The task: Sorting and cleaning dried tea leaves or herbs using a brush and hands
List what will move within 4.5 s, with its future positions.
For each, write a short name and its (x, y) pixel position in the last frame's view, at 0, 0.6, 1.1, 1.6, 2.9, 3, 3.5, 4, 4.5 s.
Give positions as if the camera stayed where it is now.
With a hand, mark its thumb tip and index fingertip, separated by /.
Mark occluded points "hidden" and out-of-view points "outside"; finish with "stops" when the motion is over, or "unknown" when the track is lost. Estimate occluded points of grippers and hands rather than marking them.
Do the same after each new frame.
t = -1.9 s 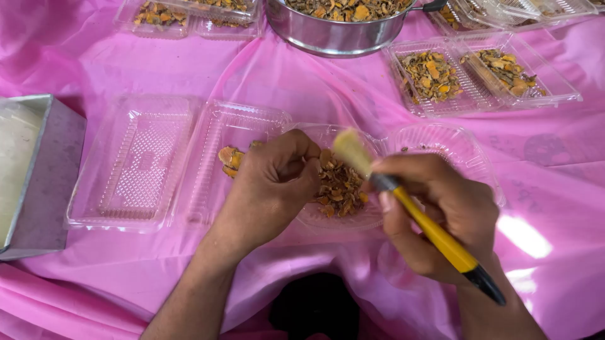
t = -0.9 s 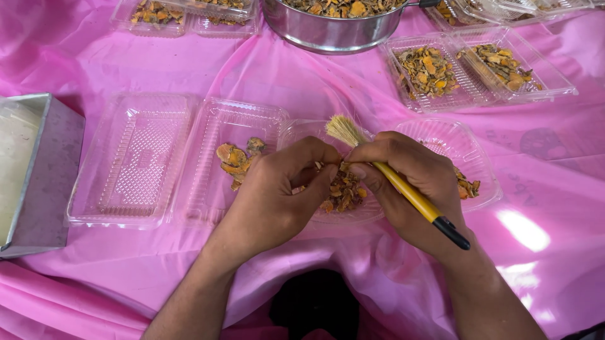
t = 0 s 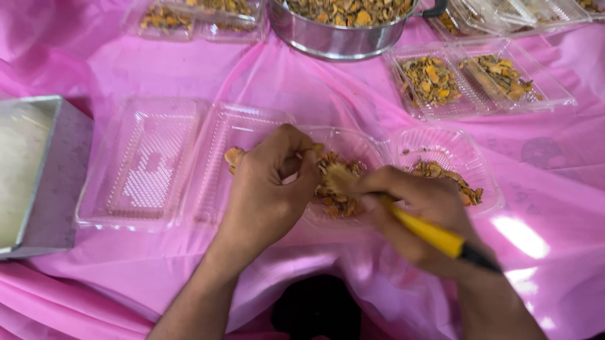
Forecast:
yellow-handled brush: (408, 219) (350, 191) (382, 187) (440, 213) (407, 199) (402, 207) (394, 222) (401, 217) (409, 218)
dried orange herb slice: hidden hidden (338, 180) (326, 163) (351, 175) (352, 171) (346, 178) (358, 181) (360, 177)
left hand: (310, 157)/(308, 166) (279, 154)/(277, 163) (336, 183)/(330, 195) (321, 169)/(319, 184) (343, 176)/(346, 185) (344, 175)/(350, 183) (341, 177)/(329, 190) (354, 183)/(350, 193) (358, 182)/(368, 192)
right hand: (364, 203)/(356, 199) (315, 199)/(321, 191) (344, 187)/(345, 187) (405, 192)/(404, 160) (359, 176)/(360, 170) (362, 179)/(364, 169) (362, 188)/(354, 179) (364, 186)/(369, 176) (370, 193)/(367, 179)

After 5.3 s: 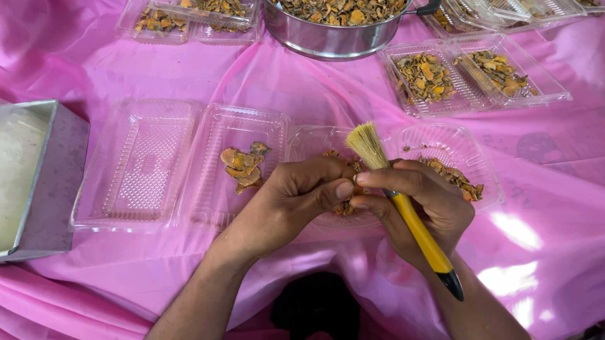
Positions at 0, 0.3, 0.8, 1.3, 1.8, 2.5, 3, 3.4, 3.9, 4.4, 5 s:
yellow-handled brush: (406, 210) (420, 213) (407, 221) (419, 174) (383, 185) (419, 178) (407, 189) (427, 211) (411, 224) (407, 191) (400, 194)
dried orange herb slice: (355, 182) (345, 169) (333, 155) hidden hidden hidden hidden hidden hidden hidden hidden
small yellow herb slice: hidden hidden hidden hidden hidden (355, 176) (345, 167) (335, 150) (339, 151) (356, 163) (353, 166)
left hand: (351, 185)/(351, 206) (338, 168)/(346, 182) (325, 162)/(336, 166) (265, 154)/(243, 153) (344, 157)/(350, 162) (348, 175)/(348, 189) (342, 176)/(335, 184) (325, 152)/(326, 165) (330, 153)/(327, 167) (346, 163)/(347, 171) (342, 175)/(345, 181)
right hand: (355, 194)/(368, 177) (387, 187)/(382, 160) (363, 213)/(364, 201) (412, 192)/(365, 172) (386, 199)/(372, 202) (362, 175)/(367, 164) (361, 167)/(354, 155) (375, 183)/(377, 186) (362, 198)/(364, 210) (363, 170)/(362, 167) (356, 168)/(355, 164)

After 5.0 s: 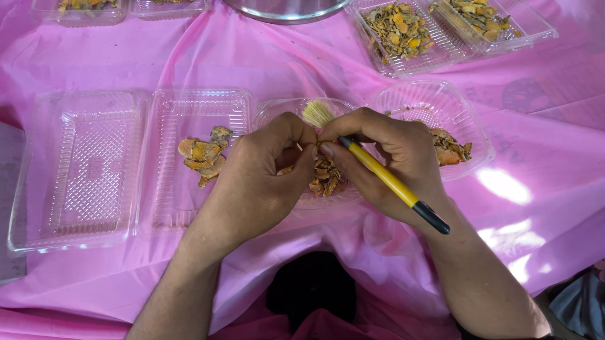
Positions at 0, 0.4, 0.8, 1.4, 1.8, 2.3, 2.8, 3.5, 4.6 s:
yellow-handled brush: (376, 168) (397, 180) (374, 162) (347, 172) (338, 166) (385, 159) (385, 166) (412, 183) (361, 170)
small yellow herb slice: (318, 143) (305, 134) (260, 129) (199, 123) stops
dried orange herb slice: hidden hidden hidden hidden hidden (315, 146) (316, 147) (300, 138) (308, 137)
left hand: (310, 154)/(313, 161) (300, 136)/(295, 151) (198, 134)/(198, 135) (271, 151)/(274, 156) (273, 153)/(276, 161) (303, 152)/(310, 158) (305, 156)/(309, 172) (288, 140)/(287, 154) (301, 138)/(307, 155)
right hand: (324, 144)/(322, 140) (352, 152)/(356, 126) (351, 159)/(330, 150) (321, 178)/(330, 173) (318, 170)/(327, 168) (323, 149)/(320, 143) (316, 155)/(320, 143) (356, 146)/(365, 140) (317, 145)/(316, 130)

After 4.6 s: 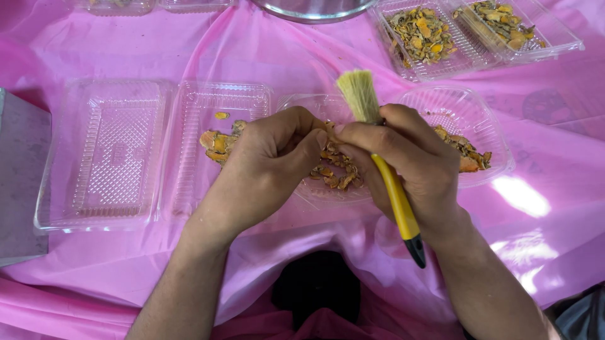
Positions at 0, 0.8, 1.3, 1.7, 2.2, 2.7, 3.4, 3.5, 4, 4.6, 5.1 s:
yellow-handled brush: (385, 170) (406, 194) (467, 149) (356, 153) (344, 153) (363, 155) (386, 151) (391, 157) (371, 163) (403, 144) (417, 159)
dried orange herb slice: (332, 135) (318, 123) (251, 104) (207, 142) stops
dried brownish herb slice: hidden hidden hidden hidden hidden hidden hidden hidden hidden (334, 129) (339, 144)
left hand: (326, 135)/(330, 153) (319, 135)/(322, 145) (237, 130)/(242, 136) (291, 136)/(287, 133) (289, 149)/(285, 153) (292, 146)/(282, 157) (293, 138)/(285, 149) (289, 139)/(284, 150) (290, 137)/(285, 149) (320, 139)/(333, 140) (324, 145)/(330, 143)
right hand: (341, 143)/(342, 128) (358, 162)/(366, 145) (396, 122)/(397, 115) (340, 157)/(325, 155) (338, 162)/(329, 167) (334, 159)/(338, 162) (374, 168)/(359, 166) (355, 197)/(357, 171) (374, 180)/(341, 180) (348, 131)/(352, 121) (366, 148)/(363, 139)

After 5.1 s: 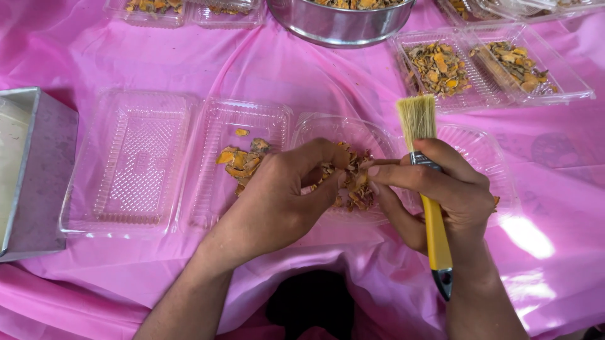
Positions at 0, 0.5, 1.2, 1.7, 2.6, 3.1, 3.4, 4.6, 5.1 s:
yellow-handled brush: (429, 198) (424, 207) (438, 195) (425, 182) (414, 187) (435, 186) (428, 192) (422, 184) (408, 179)
dried brownish herb slice: (355, 177) (358, 181) (335, 158) (333, 151) (334, 150) (337, 149) (337, 144) (340, 147) (362, 177)
left hand: (341, 177)/(348, 177) (347, 186)/(357, 190) (329, 168)/(323, 177) (324, 164)/(324, 174) (323, 163)/(325, 168) (328, 160)/(324, 171) (326, 158)/(327, 165) (333, 158)/(326, 169) (354, 184)/(357, 184)
right hand: (380, 180)/(378, 174) (384, 195)/(371, 180) (414, 183)/(414, 138) (389, 162)/(403, 147) (395, 156)/(380, 179) (422, 176)/(431, 149) (416, 189)/(410, 169) (401, 183)/(385, 169) (370, 181)/(370, 172)

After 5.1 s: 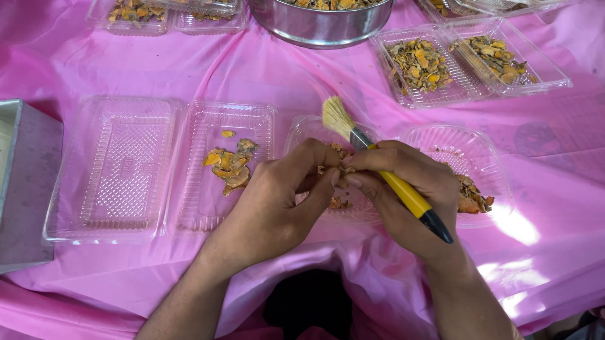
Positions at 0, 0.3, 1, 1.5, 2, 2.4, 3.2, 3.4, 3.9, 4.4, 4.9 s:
yellow-handled brush: (386, 170) (388, 170) (414, 208) (356, 146) (323, 162) (332, 162) (390, 169) (428, 201) (387, 234) (378, 226) (399, 202)
dried brownish herb slice: (342, 171) (341, 171) (306, 135) (253, 145) (211, 154) stops
dried orange herb slice: hidden hidden hidden hidden hidden hidden (338, 170) (328, 164) (309, 155) stops
left hand: (334, 178)/(336, 177) (333, 184)/(332, 185) (301, 145)/(297, 150) (212, 171)/(225, 152) (287, 181)/(295, 167) (287, 180)/(295, 178) (332, 175)/(331, 188) (322, 178)/(313, 185) (311, 173)/(294, 180) (314, 162)/(310, 172) (308, 162)/(293, 178)
right hand: (349, 174)/(349, 165) (345, 178)/(348, 164) (387, 196)/(367, 183) (368, 196)/(317, 155) (319, 195)/(299, 183) (315, 178)/(305, 182) (341, 179)/(351, 158) (405, 194)/(411, 146) (368, 215)/(355, 193) (367, 242)/(368, 207) (381, 184)/(373, 161)

